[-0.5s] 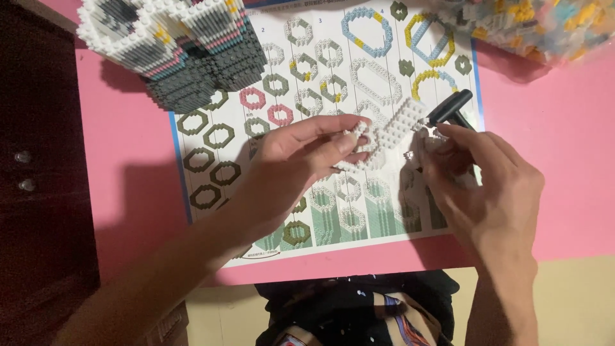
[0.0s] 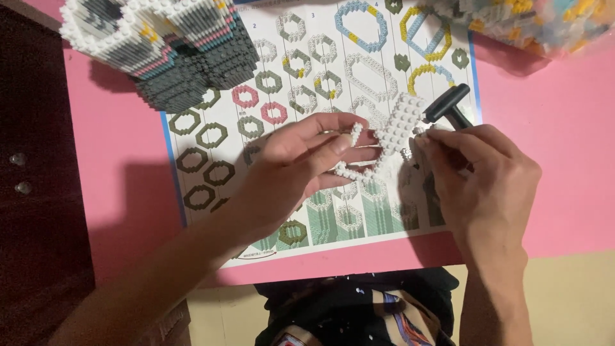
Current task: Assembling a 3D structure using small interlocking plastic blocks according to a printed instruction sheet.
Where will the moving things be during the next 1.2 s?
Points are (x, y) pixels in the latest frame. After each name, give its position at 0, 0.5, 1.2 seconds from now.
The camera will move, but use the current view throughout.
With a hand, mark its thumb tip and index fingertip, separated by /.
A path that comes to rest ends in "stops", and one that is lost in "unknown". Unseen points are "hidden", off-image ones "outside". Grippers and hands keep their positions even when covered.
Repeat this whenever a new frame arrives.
white interlocking block assembly: (386, 144) (392, 167) (392, 188)
small white block: (421, 136) (430, 167) (379, 171)
left hand: (348, 143)/(364, 125) (363, 168)/(374, 151) (370, 188)/(390, 176)
right hand: (424, 137)/(431, 136) (434, 170)/(439, 173) (387, 178)/(398, 165)

